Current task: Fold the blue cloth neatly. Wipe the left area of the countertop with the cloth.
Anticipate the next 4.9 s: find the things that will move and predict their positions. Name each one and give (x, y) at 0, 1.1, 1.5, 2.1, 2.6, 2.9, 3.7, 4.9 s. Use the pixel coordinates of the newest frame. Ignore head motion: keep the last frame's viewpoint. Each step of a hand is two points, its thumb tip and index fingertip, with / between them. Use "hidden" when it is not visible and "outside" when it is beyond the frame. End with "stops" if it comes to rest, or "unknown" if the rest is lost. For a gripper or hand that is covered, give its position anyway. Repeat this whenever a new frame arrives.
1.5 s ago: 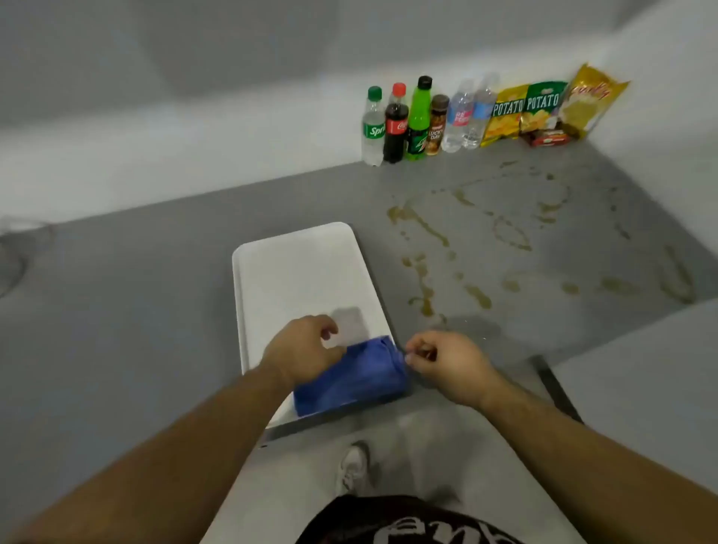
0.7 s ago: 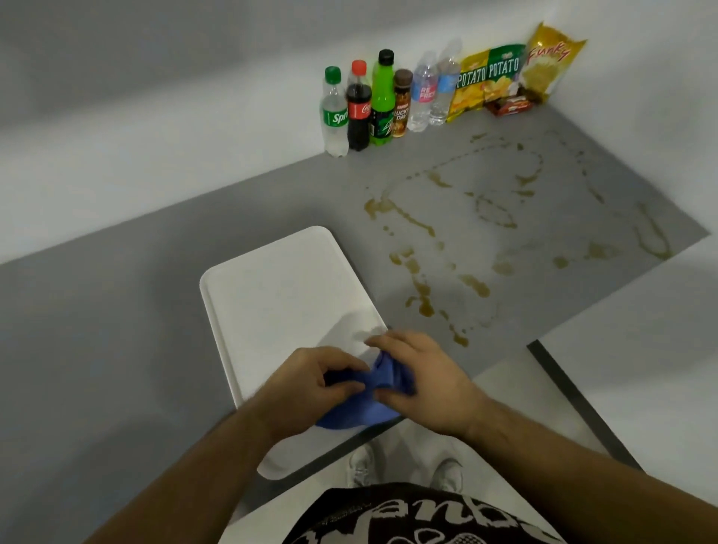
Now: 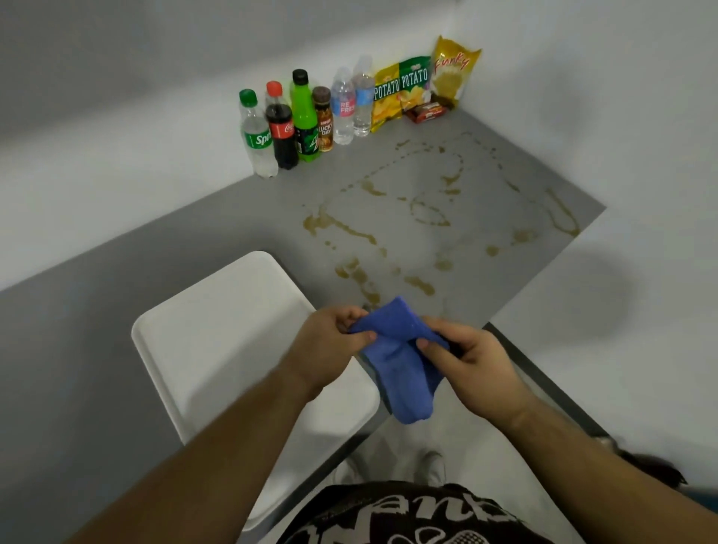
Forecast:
blue cloth: (402, 359) (449, 355) (430, 356) (406, 348) (412, 343) (410, 341) (397, 316) (371, 295)
left hand: (370, 333)/(378, 329) (420, 354)/(426, 332) (381, 338)/(383, 339) (357, 333)/(349, 329) (337, 325)/(318, 308) (337, 328)/(317, 308) (328, 304)/(309, 282) (300, 272)/(286, 257)
right hand: (422, 343)/(408, 324) (469, 336)/(474, 331) (436, 300)/(430, 286) (406, 322)/(408, 309) (378, 359)/(388, 313) (368, 353)/(375, 308) (358, 319)/(367, 283) (336, 297)/(343, 265)

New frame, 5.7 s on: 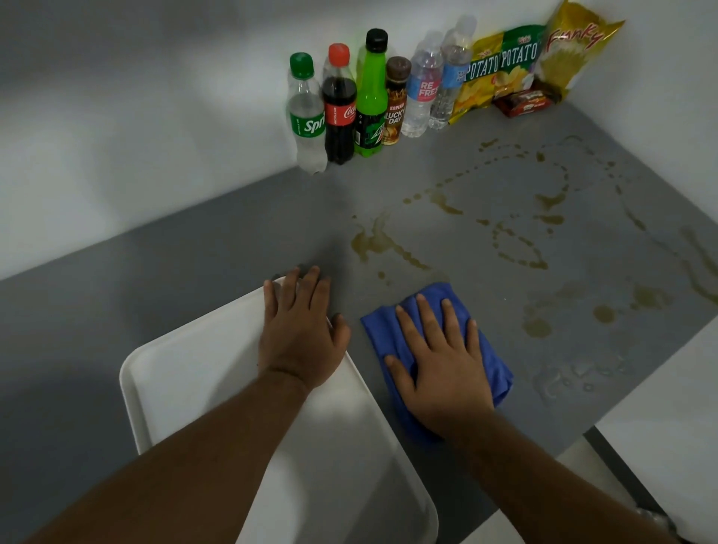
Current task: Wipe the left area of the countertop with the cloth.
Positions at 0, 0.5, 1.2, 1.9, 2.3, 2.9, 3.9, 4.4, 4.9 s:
blue cloth: (436, 357) (425, 327) (411, 334) (390, 309) (406, 286) (400, 269) (380, 237) (401, 270) (441, 332)
left hand: (333, 317)/(321, 281) (334, 316)/(325, 277) (312, 252)/(301, 233) (306, 264)/(297, 235) (307, 265)/(298, 234) (308, 268)/(298, 234) (306, 268)/(297, 234) (306, 267)/(296, 234) (311, 269)/(297, 233)
right hand: (389, 352)/(403, 308) (385, 324)/(394, 283) (364, 330)/(376, 289) (342, 305)/(351, 267) (367, 274)/(381, 242) (364, 259)/(375, 226) (345, 233)/(347, 202) (368, 265)/(374, 230) (406, 331)/(411, 289)

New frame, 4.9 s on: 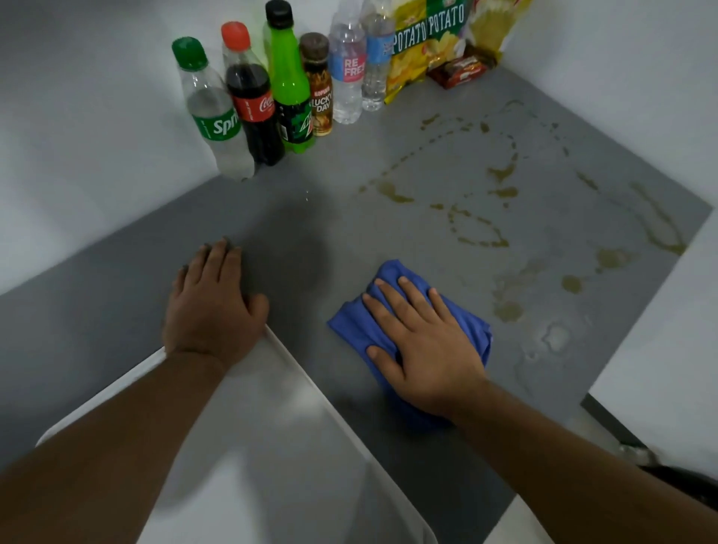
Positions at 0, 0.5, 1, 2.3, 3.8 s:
blue cloth: (411, 338) (434, 339) (452, 348) (515, 362) (567, 319)
left hand: (254, 294)/(232, 253) (250, 298)/(232, 253) (253, 309)/(232, 264) (431, 338)/(415, 308) (440, 336)/(414, 301)
right hand: (373, 344)/(372, 295) (394, 338)/(396, 291) (415, 348)/(416, 298) (473, 353)/(474, 307) (523, 312)/(523, 266)

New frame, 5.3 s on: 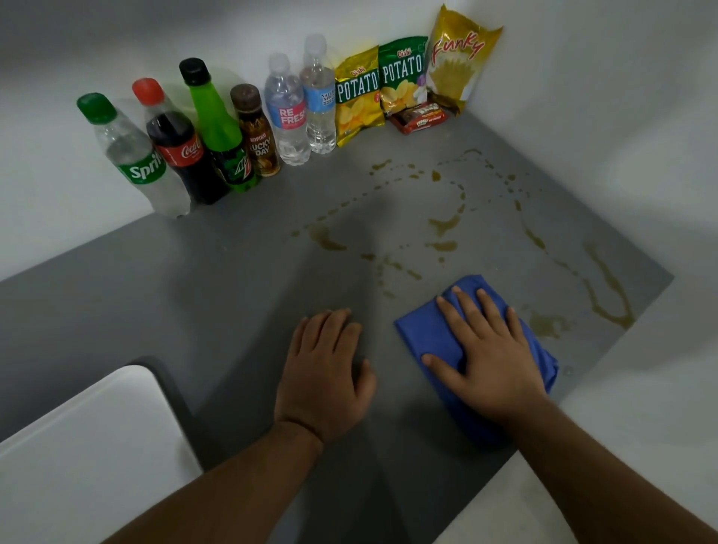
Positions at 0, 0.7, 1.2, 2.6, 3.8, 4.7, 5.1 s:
blue cloth: (476, 353) (442, 309) (440, 308) (361, 296) (364, 263) (323, 229) (369, 236)
left hand: (361, 363)/(352, 330) (343, 314)/(334, 285) (329, 311)/(326, 283) (274, 269)/(261, 244) (263, 253)/(254, 225) (254, 246)/(249, 220) (266, 251)/(252, 219)
right hand: (430, 352)/(445, 296) (394, 301)/(418, 258) (391, 300)/(413, 256) (319, 303)/(323, 259) (329, 266)/(327, 231) (282, 227)/(290, 194) (333, 231)/(341, 199)

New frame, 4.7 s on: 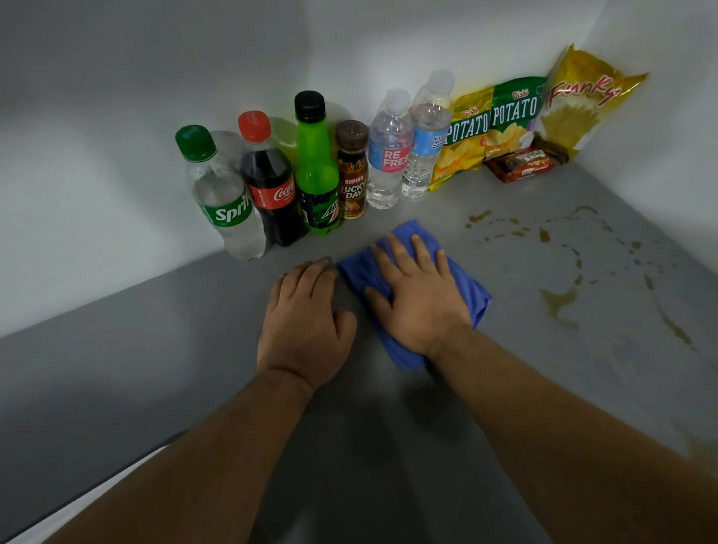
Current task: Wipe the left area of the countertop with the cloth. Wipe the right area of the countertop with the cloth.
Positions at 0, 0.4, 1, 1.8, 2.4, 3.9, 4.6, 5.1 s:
blue cloth: (414, 292) (469, 307) (561, 418) (692, 513) (672, 496) (717, 457) outside outside
left hand: (338, 309)/(330, 273) (348, 315)/(333, 272) (414, 356)/(403, 317) (643, 482)/(650, 447) outside/(667, 423) outside outside outside
right hand: (367, 286)/(376, 244) (428, 296)/(435, 256) (519, 408)/(517, 351) (618, 479)/(599, 419) outside outside outside outside

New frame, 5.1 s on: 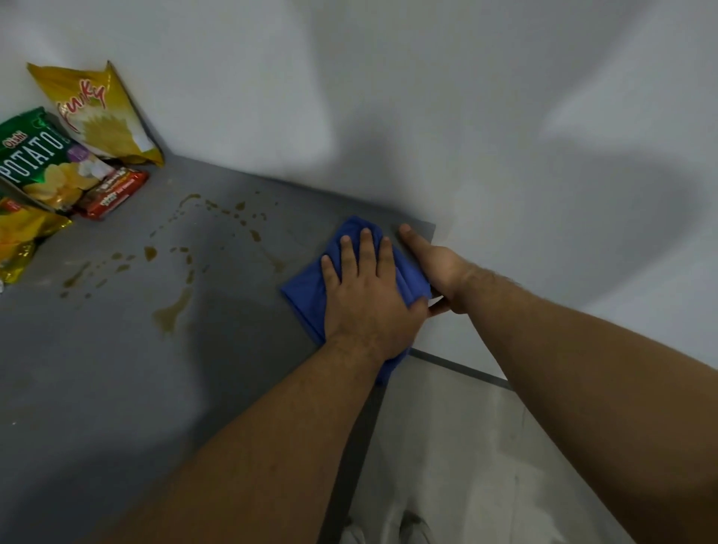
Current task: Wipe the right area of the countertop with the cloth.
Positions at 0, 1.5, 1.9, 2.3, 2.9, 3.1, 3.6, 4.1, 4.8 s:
blue cloth: (358, 294) (365, 317) (359, 288) (358, 272) (304, 342) (253, 408) (207, 380) (183, 363) (180, 325)
left hand: (424, 291)/(380, 235) (283, 349)/(270, 320) (285, 349)/(271, 318) (277, 344)/(268, 317) (96, 374)/(97, 353) (98, 373)/(96, 351) (100, 373)/(100, 353) (79, 373)/(95, 352) (49, 374)/(54, 347)
right hand: (399, 223)/(392, 273) (321, 322)/(333, 274) (308, 288)/(316, 244) (299, 267)/(312, 228) (250, 348)/(259, 293) (193, 427)/(194, 369) (157, 400)/(148, 353) (135, 378)/(128, 334) (137, 341)/(129, 303)

